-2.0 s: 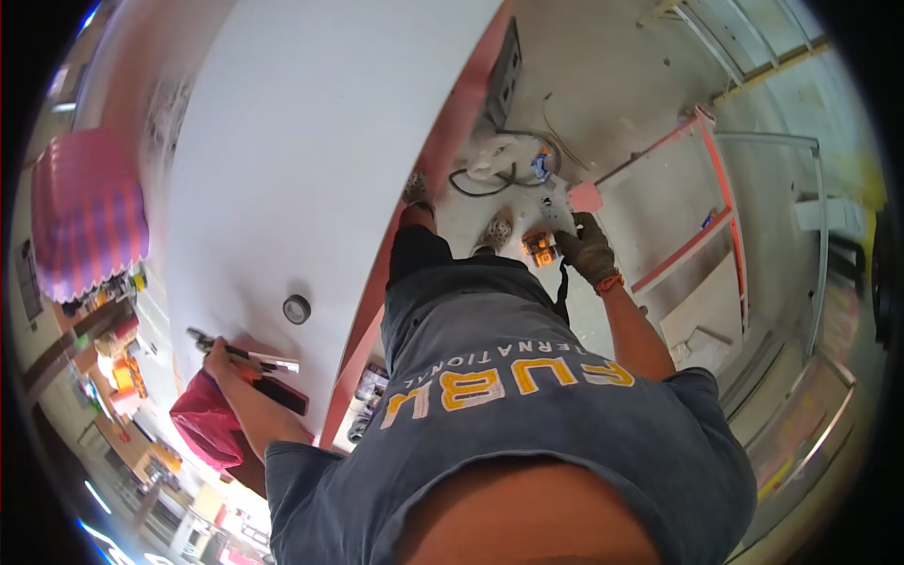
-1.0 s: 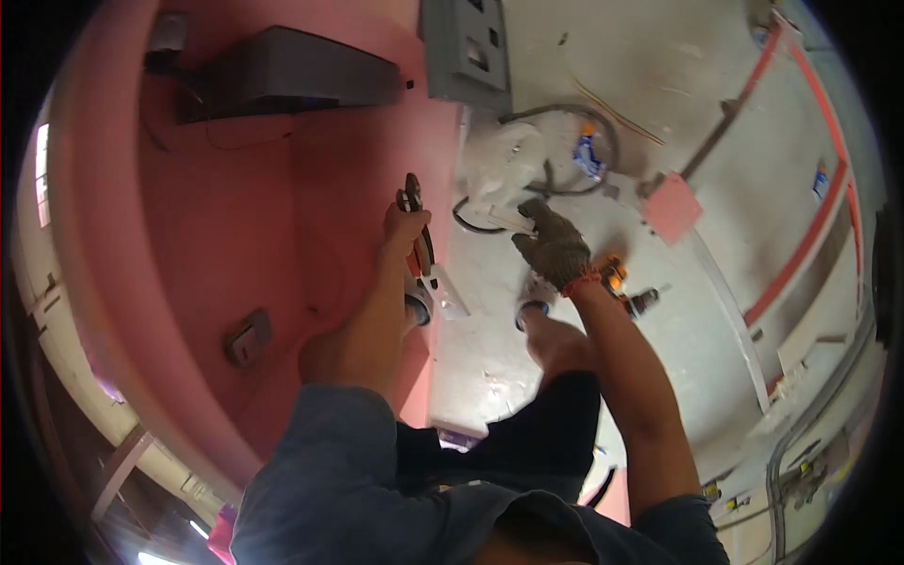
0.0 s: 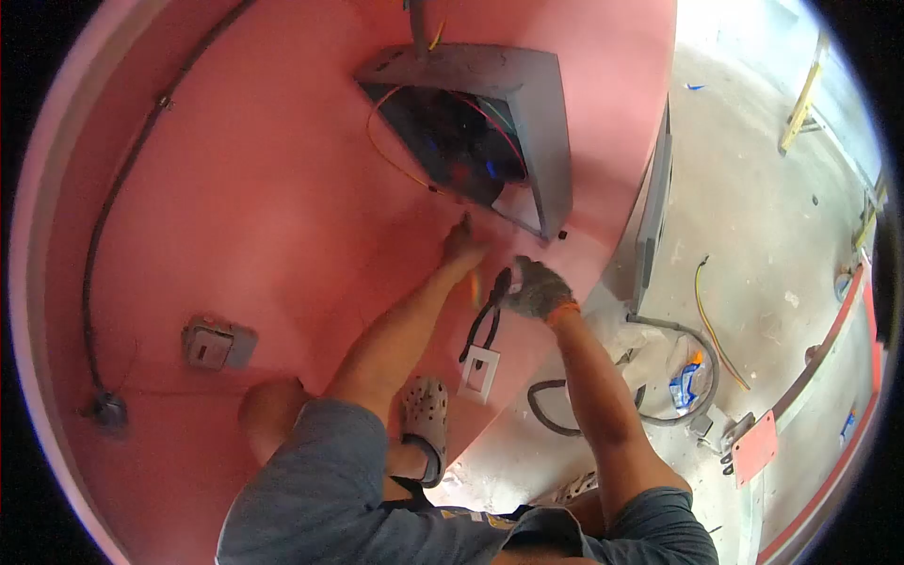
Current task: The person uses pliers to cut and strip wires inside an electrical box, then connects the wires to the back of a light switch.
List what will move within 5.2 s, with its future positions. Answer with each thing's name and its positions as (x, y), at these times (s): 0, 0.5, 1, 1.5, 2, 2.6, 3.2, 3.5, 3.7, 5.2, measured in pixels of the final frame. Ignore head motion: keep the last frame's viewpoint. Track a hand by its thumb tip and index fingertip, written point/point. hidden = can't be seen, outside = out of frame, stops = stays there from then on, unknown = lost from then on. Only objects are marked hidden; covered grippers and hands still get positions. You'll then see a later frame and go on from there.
black-handled lineman's pliers: (489, 311) (489, 311) (493, 306) (475, 300) (482, 276) (475, 121) (477, 76) (483, 74) (490, 82) (440, 80)
orange-handled cutting pliers: (470, 261) (528, 251) (550, 246) (530, 36) (512, 13) (560, 62) (566, 55) (564, 75) (592, 98) (557, 24)
white open switch frame: (479, 373) (479, 373) (479, 373) (468, 358) (442, 357) stops
white switch mounting plate: (514, 280) (522, 292) (530, 306) stops
left hand: (489, 243)/(465, 218) (429, 170)/(428, 157) (503, 340)/(486, 310) (476, 323)/(480, 321) (483, 300)/(480, 281) (471, 180)/(504, 133) (481, 128)/(506, 76) (490, 112)/(507, 96) (508, 117)/(521, 100) (422, 124)/(475, 82)
right hand: (515, 295)/(524, 260) (528, 274)/(538, 258) (554, 265)/(558, 240) (549, 86)/(554, 34) (557, 47)/(537, 0) (539, 116)/(544, 98) (558, 116)/(559, 94) (533, 128)/(551, 109) (553, 130)/(568, 133) (560, 82)/(547, 25)

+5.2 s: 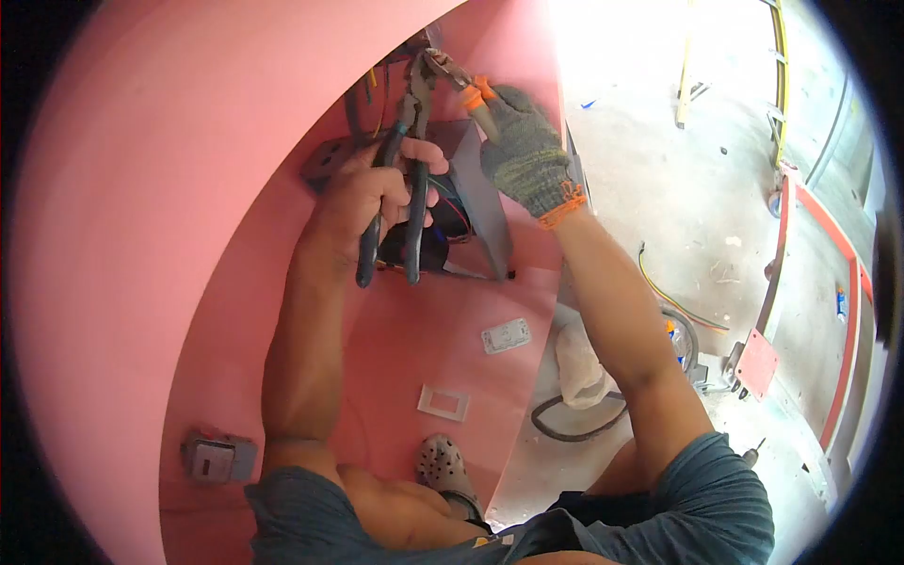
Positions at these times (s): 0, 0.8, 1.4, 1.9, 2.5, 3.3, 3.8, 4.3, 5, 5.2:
black-handled lineman's pliers: (405, 155) (412, 160) (410, 162) (415, 165) (419, 163) (406, 227) (392, 220) (398, 216) (410, 176) (420, 153)
orange-handled cutting pliers: (475, 95) (470, 90) (455, 103) (445, 102) (513, 70) (471, 105) (432, 86) (436, 84) (492, 88) (492, 90)
left hand: (404, 189)/(434, 152) (419, 190)/(439, 158) (417, 195)/(431, 165) (411, 198)/(426, 164) (415, 199)/(438, 179) (396, 261)/(431, 230) (391, 253)/(419, 215) (388, 263)/(423, 214) (400, 228)/(438, 173) (418, 189)/(445, 146)
right hand: (485, 139)/(468, 97) (474, 127)/(460, 95) (450, 141)/(457, 117) (425, 129)/(431, 115) (472, 84)/(481, 98) (485, 122)/(486, 93) (450, 125)/(457, 44) (467, 105)/(464, 39) (475, 128)/(482, 117) (477, 125)/(493, 118)

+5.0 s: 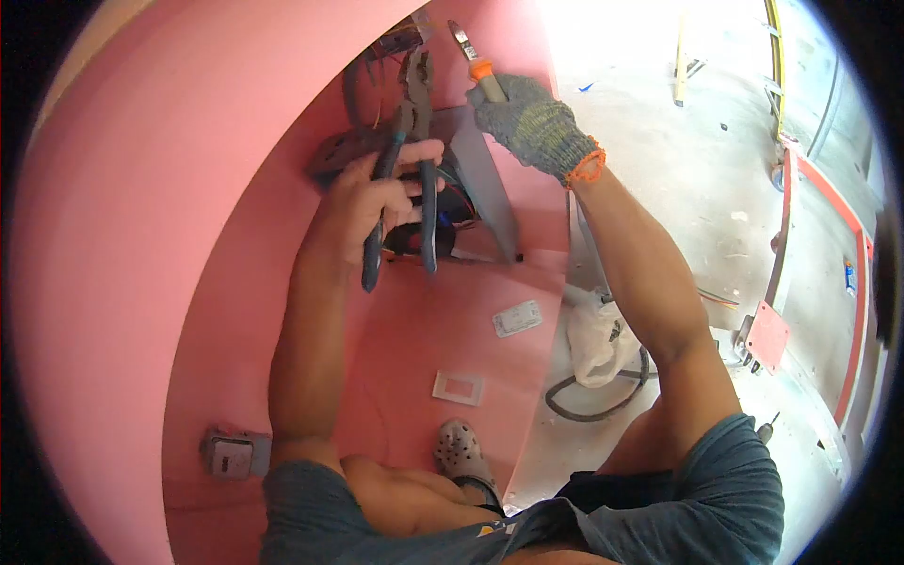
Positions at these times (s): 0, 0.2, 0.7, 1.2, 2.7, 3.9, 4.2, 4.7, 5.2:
black-handled lineman's pliers: (408, 158) (418, 138) (425, 126) (404, 132) (339, 147) (409, 145) (396, 145) (382, 219) (362, 214)
orange-handled cutting pliers: (482, 72) (482, 73) (489, 62) (467, 59) (448, 44) (486, 37) (476, 41) (454, 90) (409, 88)
left hand: (401, 207)/(436, 155) (417, 171)/(441, 129) (431, 152)/(450, 126) (405, 164)/(430, 131) (325, 173)/(350, 150) (410, 169)/(430, 147) (400, 166)/(414, 155) (371, 251)/(403, 206) (355, 246)/(384, 201)
right hand: (469, 111)/(475, 100) (470, 108)/(486, 101) (492, 95)/(491, 64) (474, 93)/(465, 67) (467, 60)/(463, 20) (446, 69)/(457, 67) (442, 64)/(458, 67) (479, 108)/(474, 73) (445, 104)/(419, 49)

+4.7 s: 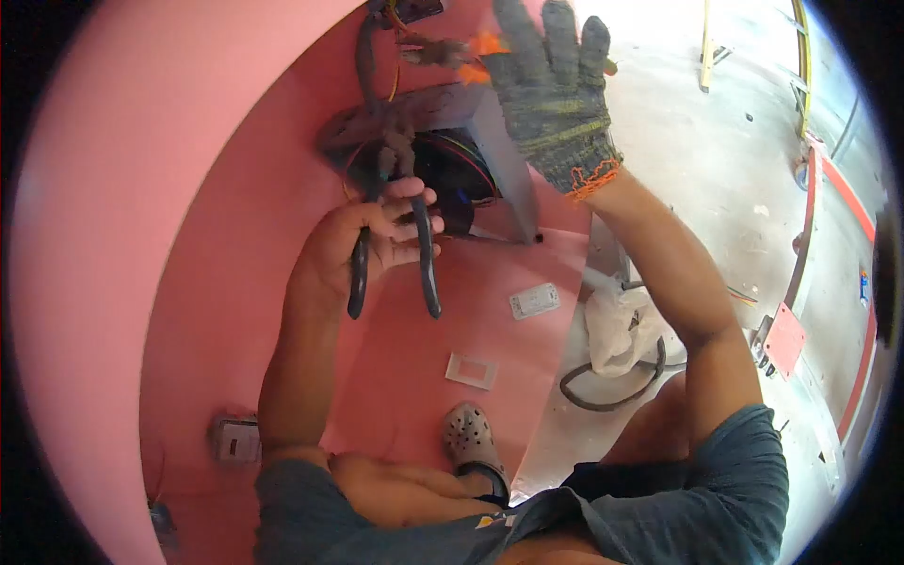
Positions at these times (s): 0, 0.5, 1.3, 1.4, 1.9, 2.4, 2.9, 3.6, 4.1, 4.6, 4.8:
black-handled lineman's pliers: (397, 198) (375, 192) (457, 98) (461, 93) (462, 92) (441, 87) (442, 85) (432, 91) (385, 99) (403, 108) (400, 107)
orange-handled cutting pliers: (479, 58) (429, 54) (525, 35) (526, 34) (524, 17) (516, 10) (507, 5) (499, 7) (492, 3) (483, 31) (485, 17)
left hand: (385, 232)/(421, 183) (367, 226)/(399, 178) (476, 128)/(493, 91) (479, 123)/(494, 87) (467, 118)/(486, 93) (438, 125)/(466, 93) (441, 130)/(469, 96) (431, 132)/(456, 95) (377, 142)/(400, 113) (401, 150)/(401, 129) (398, 156)/(401, 131)
right hand: (507, 78)/(502, 40) (469, 73)/(440, 12) (526, 88)/(515, 67) (532, 91)/(520, 69) (523, 53)/(523, 10) (533, 48)/(510, 19) (513, 40)/(504, 3) (503, 37)/(502, 2) (502, 20)/outside (484, 60)/(477, 32) (490, 42)/(480, 10)

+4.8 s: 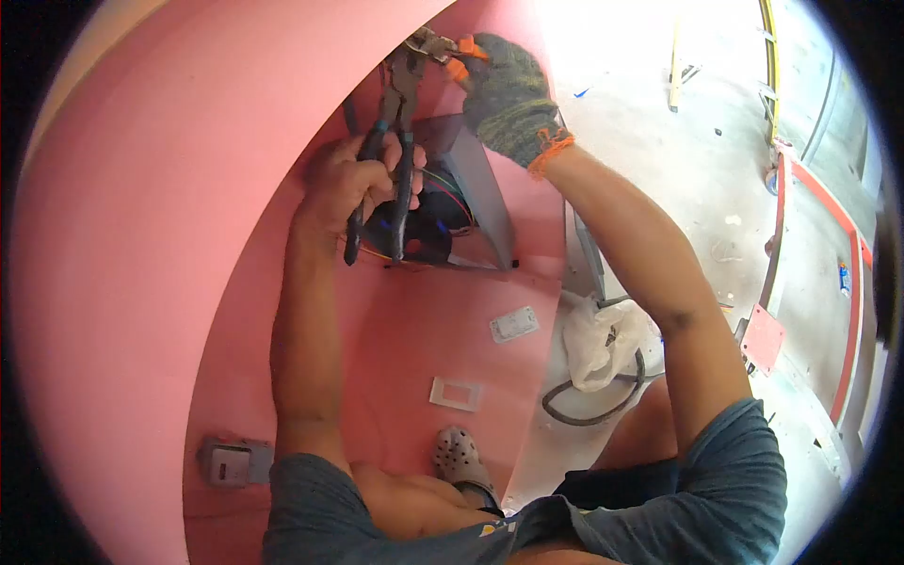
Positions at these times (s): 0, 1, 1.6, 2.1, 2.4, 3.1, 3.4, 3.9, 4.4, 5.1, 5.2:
black-handled lineman's pliers: (387, 144) (441, 141) (420, 153) (406, 156) (383, 221) (316, 197) (342, 193) (379, 167) (382, 163) (425, 134) (419, 136)
orange-handled cutting pliers: (462, 58) (474, 81) (490, 38) (482, 45) (507, 124) (384, 175) (416, 162) (449, 145) (452, 141) (491, 85) (485, 78)
left hand: (385, 188)/(388, 166) (437, 150)/(439, 126) (427, 181)/(437, 173) (415, 177)/(422, 170) (370, 257)/(407, 222) (320, 223)/(339, 191) (346, 223)/(367, 188) (383, 192)/(402, 159) (383, 185)/(400, 163) (428, 157)/(442, 138) (419, 158)/(434, 137)
right hand: (467, 82)/(458, 51) (460, 129)/(441, 109) (458, 75)/(457, 69) (460, 74)/(459, 66) (483, 138)/(470, 139) (389, 177)/(371, 158) (405, 170)/(401, 169) (439, 145)/(431, 149) (460, 173)/(441, 154) (496, 129)/(496, 83) (491, 119)/(490, 70)

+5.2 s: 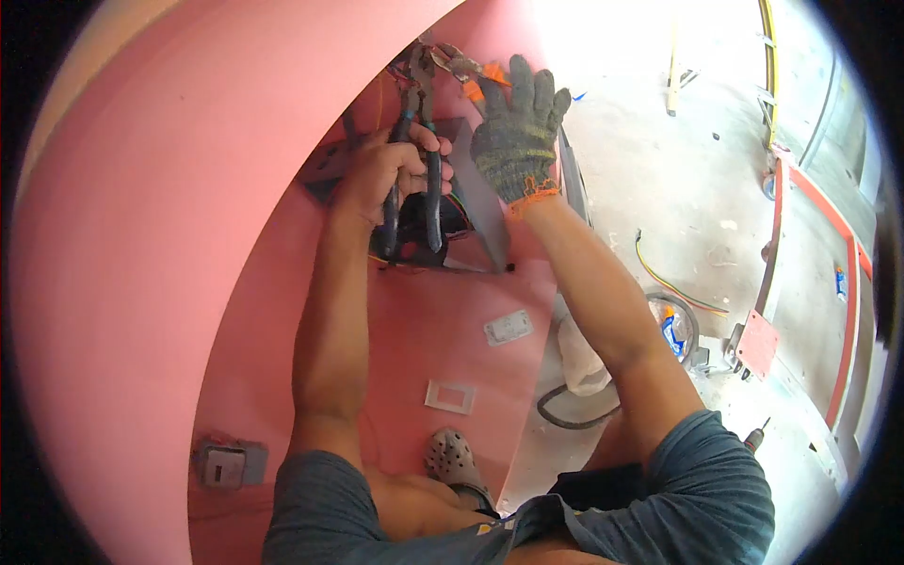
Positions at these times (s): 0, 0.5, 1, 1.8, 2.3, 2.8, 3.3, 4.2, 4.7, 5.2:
black-handled lineman's pliers: (417, 141) (387, 142) (425, 140) (408, 136) (425, 136) (424, 137) (413, 144) (375, 147) (404, 152) (415, 143)
orange-handled cutting pliers: (484, 82) (481, 68) (483, 76) (466, 80) (470, 84) (470, 85) (468, 78) (449, 61) (442, 78) (447, 76)
left hand: (417, 163)/(432, 142) (389, 169)/(406, 154) (432, 157)/(449, 140) (411, 158)/(431, 140) (432, 157)/(449, 138) (433, 158)/(449, 138) (416, 163)/(433, 143) (371, 177)/(383, 154) (407, 164)/(413, 146) (419, 158)/(429, 134)
right hand: (489, 124)/(490, 74) (503, 95)/(488, 65) (493, 112)/(482, 93) (478, 109)/(463, 78) (474, 121)/(465, 100) (476, 122)/(466, 99) (472, 116)/(463, 85) (462, 85)/(461, 60) (445, 113)/(445, 91) (438, 102)/(443, 81)

